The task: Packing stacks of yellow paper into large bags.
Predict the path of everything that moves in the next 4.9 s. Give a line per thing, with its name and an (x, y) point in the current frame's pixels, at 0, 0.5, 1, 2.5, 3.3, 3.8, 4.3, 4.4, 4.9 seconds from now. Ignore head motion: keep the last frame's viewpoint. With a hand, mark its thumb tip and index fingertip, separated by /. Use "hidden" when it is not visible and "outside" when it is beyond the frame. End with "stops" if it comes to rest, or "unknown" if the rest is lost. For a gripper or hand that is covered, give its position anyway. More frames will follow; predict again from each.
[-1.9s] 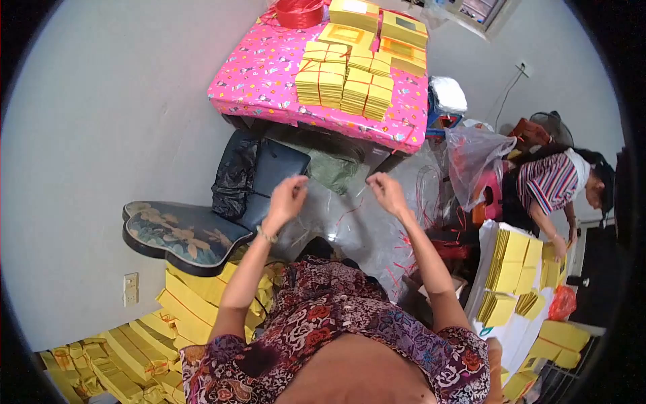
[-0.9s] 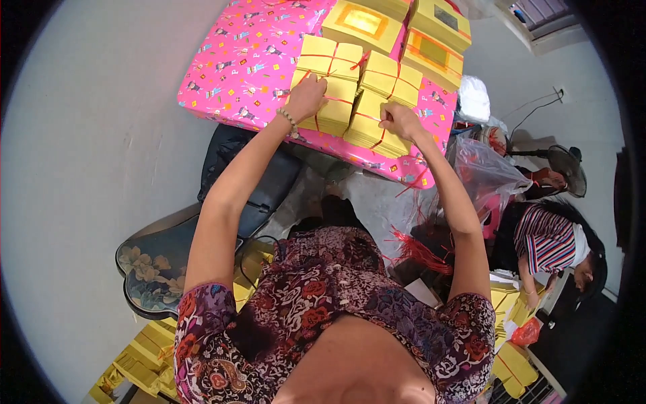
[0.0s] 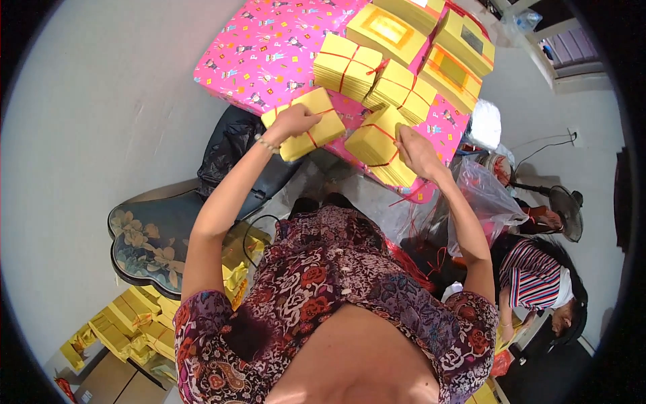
yellow paper bundle tied with red string: (305, 123) hidden hidden hidden hidden hidden hidden hidden (226, 313)
yellow paper bundle tied with red string: (382, 146) (311, 158) (287, 162) (257, 248) (256, 282) (231, 288) (221, 286) (223, 283) (219, 295)
yellow paper bundle tied with red string: (402, 92) (402, 92) (398, 97) (212, 230) (190, 296) (164, 288) (172, 260) (178, 256) (211, 248)
left hand: (319, 119)/(308, 129) (277, 151)/(298, 142) (254, 172)/(271, 160) (249, 268)/(242, 252) (253, 291)/(241, 280) (232, 302)/(220, 289) (225, 309)/(216, 286) (228, 309)/(222, 287) (214, 306)/(221, 293)
right hand: (398, 144)/(405, 140) (326, 157)/(336, 151) (384, 85)/(390, 81) (200, 216)/(191, 215) (168, 298)/(156, 297) (164, 284)/(136, 291) (156, 253)/(138, 258) (159, 250)/(145, 249) (187, 247)/(196, 237)

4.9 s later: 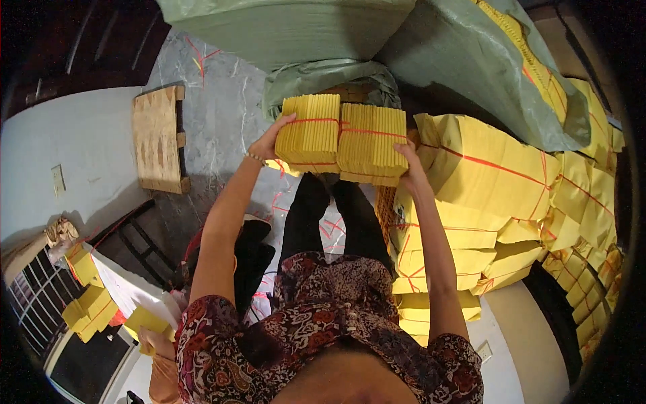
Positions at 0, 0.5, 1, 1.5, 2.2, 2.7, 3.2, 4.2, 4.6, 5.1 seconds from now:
yellow paper bundle tied with red string: (282, 167) (246, 119) (242, 111) (245, 120) (230, 166) (239, 151) stops
yellow paper bundle tied with red string: (308, 132) (280, 112) (289, 99) stops
yellow paper bundle tied with red string: (372, 142) (334, 122) (343, 105) (347, 85) (339, 77) (352, 84) (353, 83) (375, 78) (372, 77) (371, 72)
left hand: (293, 114)/(308, 123) (269, 99)/(273, 110) (289, 86)/(278, 85) (319, 99)/(288, 74) (237, 143)/(231, 142) (357, 101)/(364, 64) (355, 104)/(353, 63) (371, 83)/(343, 64) (368, 80)/(348, 71) (372, 78)/(357, 68)
right hand: (398, 145)/(398, 137) (354, 107)/(343, 114) (364, 82)/(356, 95) (373, 77)/(365, 90) (367, 79)/(361, 82) (372, 114)/(376, 103) (374, 104)/(380, 101) (406, 81)/(424, 75) (407, 71)/(406, 75) (400, 70)/(406, 66)

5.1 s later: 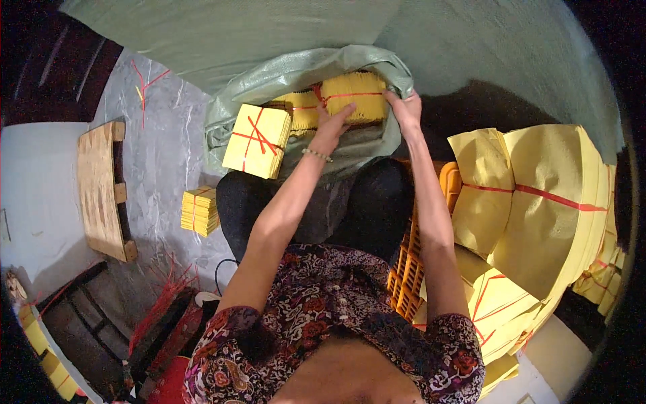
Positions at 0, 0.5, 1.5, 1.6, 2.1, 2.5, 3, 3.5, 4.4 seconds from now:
yellow paper bundle tied with red string: (257, 140) (257, 140) (259, 139) (258, 139) (278, 125) (291, 116) (295, 103) (292, 110) (292, 110)
left hand: (355, 105)/(334, 97) (365, 102)/(338, 85) (239, 145)/(228, 154) (241, 146)/(231, 153) (306, 110)/(286, 89) (278, 113)/(252, 111) (287, 94)/(273, 88) (261, 108)/(264, 104) (203, 198)/(179, 226)
right hand: (389, 92)/(394, 88) (409, 88)/(419, 81) (271, 116)/(285, 106) (273, 115)/(286, 107) (321, 121)/(299, 124) (329, 119)/(307, 119) (329, 110)/(303, 114) (308, 168)/(307, 139) (283, 157)/(281, 148)

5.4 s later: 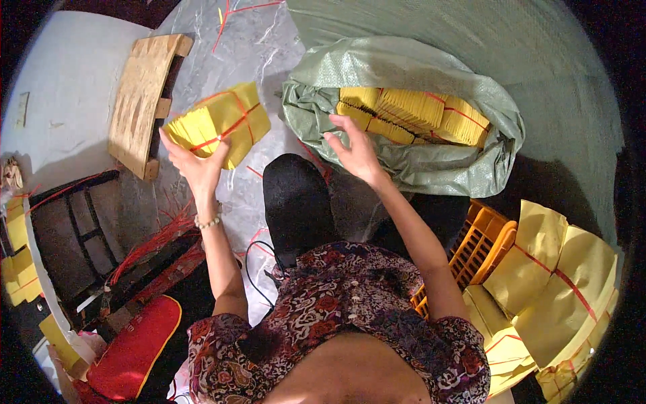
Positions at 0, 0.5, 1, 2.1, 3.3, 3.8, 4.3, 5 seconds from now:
yellow paper bundle tied with red string: (220, 126) (357, 133) (372, 144) (345, 132) (327, 100) (325, 89) (311, 89) (363, 90)
small green woven sack: (404, 115) (404, 115) (404, 115) (397, 107) (381, 99) (383, 99) (367, 99) (396, 101)
left hand: (230, 141)/(164, 132) (368, 159)/(339, 99) (358, 150)/(359, 117) (305, 104)/(299, 91) (266, 59)/(272, 56) (279, 65)/(279, 58) (268, 64)/(262, 54) (322, 83)/(308, 45)
right hand: (329, 138)/(335, 118) (378, 143)/(375, 139) (367, 147)/(420, 152) (352, 128)/(398, 88) (313, 71)/(339, 57) (333, 46)/(342, 34) (315, 64)/(328, 55) (341, 126)/(343, 131)

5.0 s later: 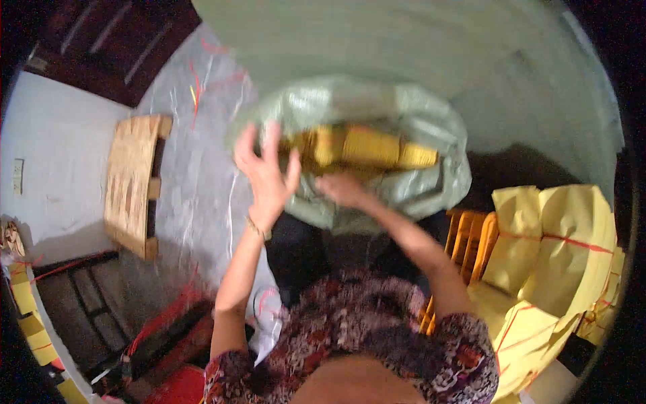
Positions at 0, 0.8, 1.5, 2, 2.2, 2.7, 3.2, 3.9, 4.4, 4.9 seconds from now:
yellow paper bundle tied with red string: hidden hidden hidden hidden hidden hidden outside (375, 141) (385, 139) (388, 143)
left hand: (292, 152)/(275, 124) outside unknown
right hand: (317, 183)/(319, 187) (502, 0)/outside unknown

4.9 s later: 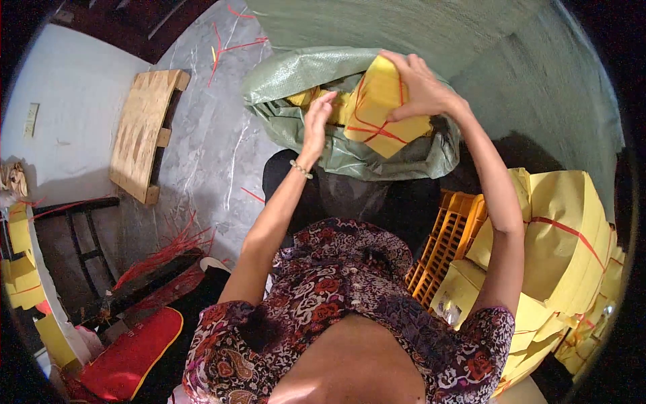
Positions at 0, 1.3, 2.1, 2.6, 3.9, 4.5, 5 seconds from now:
yellow paper bundle tied with red string: (388, 106) (355, 95) (339, 91) (333, 88) (325, 82) (328, 94) (327, 92)
left hand: (327, 104)/(334, 94) (319, 93)/(325, 91) (311, 86)/(318, 87) (303, 74)/(326, 78) (341, 118)/(290, 93) (343, 127)/(297, 108) (341, 123)/(306, 103)
right hand: (398, 117)/(383, 52) (359, 91)/(405, 87) (339, 99)/(374, 90) (336, 89)/(366, 82) (359, 118)/(358, 94) stops

